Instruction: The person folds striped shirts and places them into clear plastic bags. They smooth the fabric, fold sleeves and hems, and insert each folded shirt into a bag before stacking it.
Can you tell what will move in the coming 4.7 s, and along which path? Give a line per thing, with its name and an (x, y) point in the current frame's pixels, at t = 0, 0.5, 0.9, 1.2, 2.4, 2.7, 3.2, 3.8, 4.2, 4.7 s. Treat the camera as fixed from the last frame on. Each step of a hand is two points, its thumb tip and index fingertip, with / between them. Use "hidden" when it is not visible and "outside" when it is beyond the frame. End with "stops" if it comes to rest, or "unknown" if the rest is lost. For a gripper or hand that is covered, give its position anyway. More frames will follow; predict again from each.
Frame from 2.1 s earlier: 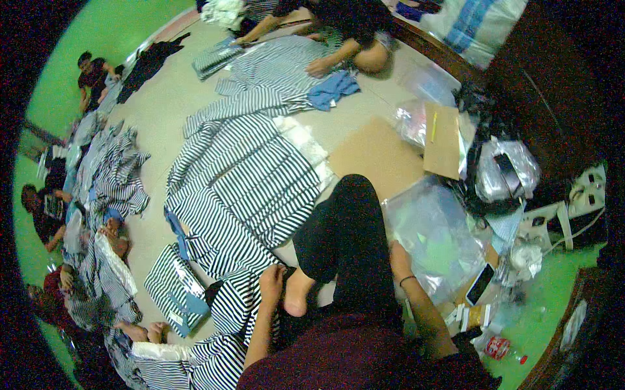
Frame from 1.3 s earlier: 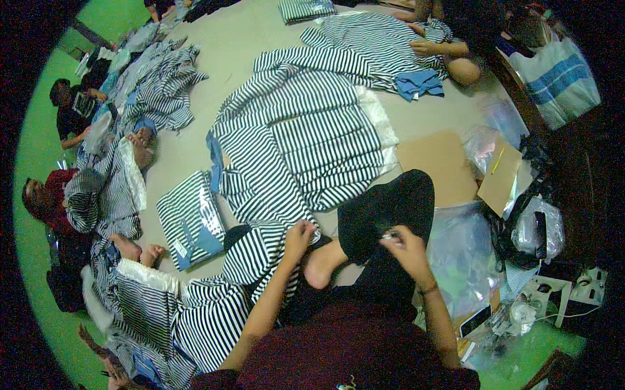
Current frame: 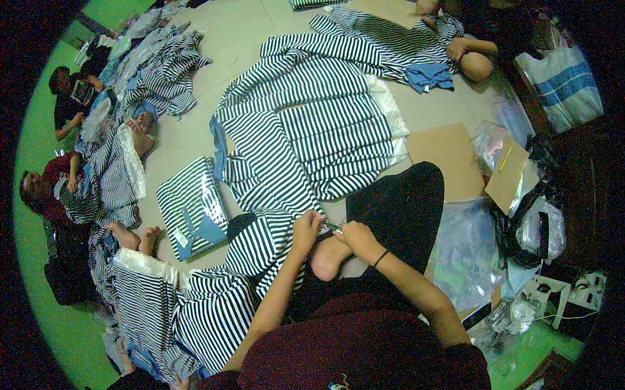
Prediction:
striped shirt with blue collar: (290, 154) (291, 155) (291, 155) (293, 157) (278, 150) (277, 146) (284, 143) (282, 136) (275, 135) (275, 131)
small black thread snips: (332, 228) (452, 223) (438, 262) hidden hidden hidden hidden hidden hidden hidden
left hand: (322, 216)/(319, 219) (414, 252)/(415, 251) (415, 272)/(410, 268) (327, 233)/(321, 222) (294, 232)/(298, 206) (295, 216)/(302, 202) (261, 144)/(262, 145) (243, 113)/(239, 111) (242, 123)/(229, 116) (251, 154)/(242, 158)
right hand: (334, 235)/(345, 235) (444, 228)/(451, 237) (433, 263)/(442, 270) (450, 220)/(455, 220) (332, 210)/(321, 202) (326, 206)/(310, 194) (275, 126)/(272, 125) (260, 105)/(266, 91) (248, 112)/(251, 113) (272, 140)/(271, 125)

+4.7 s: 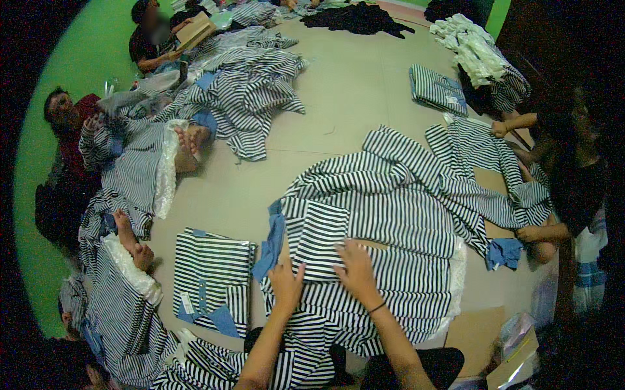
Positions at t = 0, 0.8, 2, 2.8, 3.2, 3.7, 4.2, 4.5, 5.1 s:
striped shirt with blue collar: (340, 253) (349, 254) (323, 258) (329, 260) (332, 257) (358, 267) (369, 276) (373, 279) (369, 284)
left hand: (303, 265)/(291, 262) (427, 313)/(430, 308) (281, 291)/(270, 283) (324, 216)/(320, 206) (314, 220)/(309, 206) (337, 253)/(326, 246) (372, 301)/(371, 300) (374, 313)/(372, 304) (364, 291)/(349, 274)
right hand: (333, 267)/(340, 246) (439, 242)/(448, 235) (314, 218)/(323, 206) (320, 318)/(309, 309) (311, 303)/(315, 293) (357, 304)/(364, 289) (372, 292)/(369, 286) (379, 298)/(373, 291) (362, 305)/(368, 291)

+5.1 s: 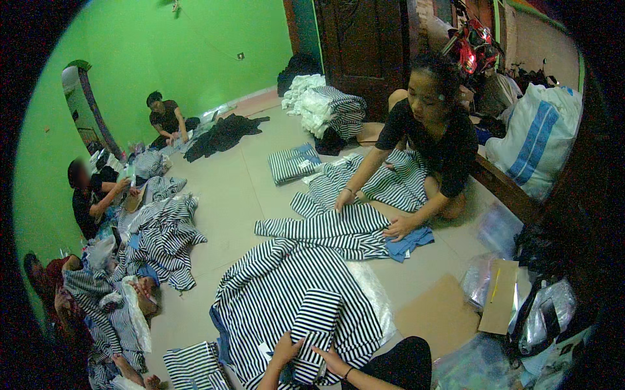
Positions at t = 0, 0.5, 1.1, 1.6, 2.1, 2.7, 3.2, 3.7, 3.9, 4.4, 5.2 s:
striped shirt with blue collar: (312, 333) (321, 337) (304, 355) (291, 353) (289, 355) (317, 342) (333, 346) (330, 339) (341, 338) (361, 341) (436, 328)
left hand: (304, 339)/(290, 334) outside/(295, 386) outside outside outside/(285, 367) outside/(244, 369) outside outside/(289, 382) outside/(298, 387) outside/(299, 373) outside/(312, 385)
right hand: (312, 350)/(318, 339) (333, 345)/(324, 346) (328, 375)/(322, 358) (320, 378)/(316, 360) (315, 382)/(307, 358) (340, 366)/(332, 359) (367, 344)/(346, 346) (369, 342)/(344, 344) (373, 342)/(348, 342) (390, 344)/(368, 339) (419, 356)/(404, 344)

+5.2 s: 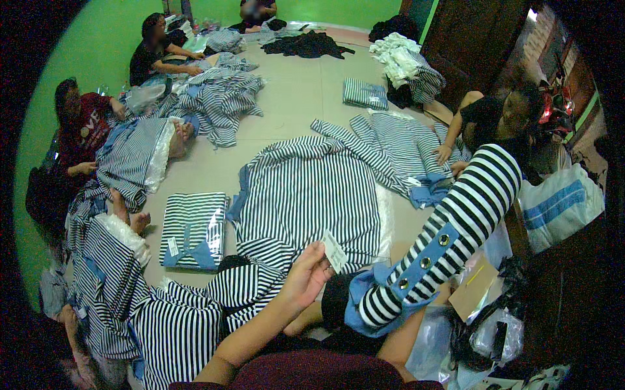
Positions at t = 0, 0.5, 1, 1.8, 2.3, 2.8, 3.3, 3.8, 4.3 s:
striped shirt with blue collar: (444, 237) (395, 236) (364, 235) (313, 243) (333, 241) (334, 228) (327, 241) (320, 255) (321, 258)
clear plastic bag: (432, 343) (432, 343) (432, 343) (432, 343) (432, 343) (432, 343) (429, 331) (430, 327) (422, 325)
left hand: (320, 248)/(329, 243) (355, 250)/(362, 248) (338, 276)/(332, 258) (306, 269)/(303, 261) (328, 256)/(321, 251) (332, 238)/(317, 220) (403, 326)/(406, 324) (407, 321)/(416, 315) (402, 329)/(407, 326)
right hand: (416, 266)/(408, 251) (390, 272)/(384, 258) (370, 275)/(366, 260) (324, 266)/(319, 258) (336, 263)/(329, 260) (328, 252)/(322, 250) (326, 261)/(317, 259) (321, 275)/(313, 273) (324, 277)/(314, 275)

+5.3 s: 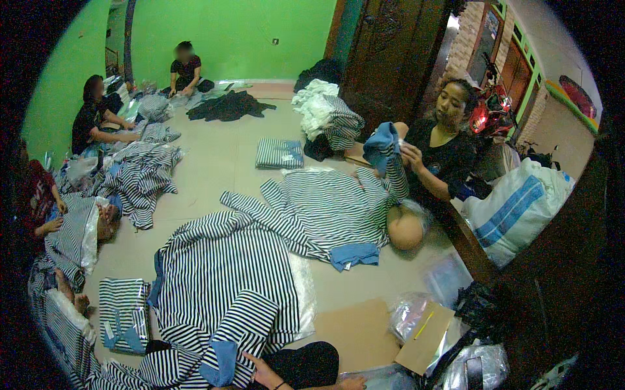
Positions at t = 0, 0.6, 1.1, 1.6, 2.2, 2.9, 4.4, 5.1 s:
striped shirt with blue collar: (240, 333) (242, 329) (261, 326) (337, 321) (333, 327) (331, 327) (255, 339) (246, 346)
clear plastic bag: (381, 380) (380, 377) (237, 266) (218, 280) (212, 281) (215, 285) (201, 279) (194, 298)
left hand: (362, 387)/(362, 385) (366, 380)/(369, 372) (203, 249)/(206, 242) (173, 262)/(171, 256) (236, 322)/(235, 308) (233, 319)/(231, 317) (222, 298)/(223, 297) (239, 325)/(237, 320)
right hand: (247, 355)/(239, 352) (251, 345)/(248, 338) (259, 343)/(263, 334) (326, 354)/(321, 347) (330, 354)/(327, 347) (330, 347)/(326, 343) (271, 357)/(271, 350) (270, 354)/(268, 357)

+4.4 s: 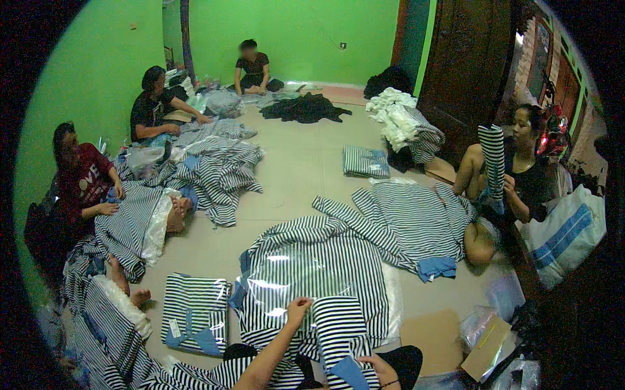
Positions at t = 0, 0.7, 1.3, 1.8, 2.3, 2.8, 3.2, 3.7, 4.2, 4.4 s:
striped shirt with blue collar: (342, 343) (330, 349) (346, 331) (371, 306) (372, 313) (359, 315) (328, 298) (320, 305) (330, 301) (342, 298)
clear plastic bag: (293, 283) (300, 304) (339, 310) (374, 283) (376, 279) (361, 275) (328, 269) (330, 288) (326, 286) (334, 284)
left hand: (310, 302)/(310, 301) (341, 331)/(338, 326) (354, 367)/(346, 336) (337, 346)/(315, 317) (333, 368)/(324, 327) (328, 371)/(319, 340) (325, 331)/(311, 321) (318, 327)/(315, 324) (307, 324)/(311, 329) (318, 321)/(321, 323)
right hand: (358, 361)/(354, 354) (353, 358)/(349, 360) (362, 354)/(357, 350) (376, 342)/(377, 320) (371, 339)/(374, 320) (369, 340)/(371, 330) (343, 318)/(354, 304) (328, 326)/(342, 313) (338, 323)/(345, 302) (345, 322)/(355, 303)

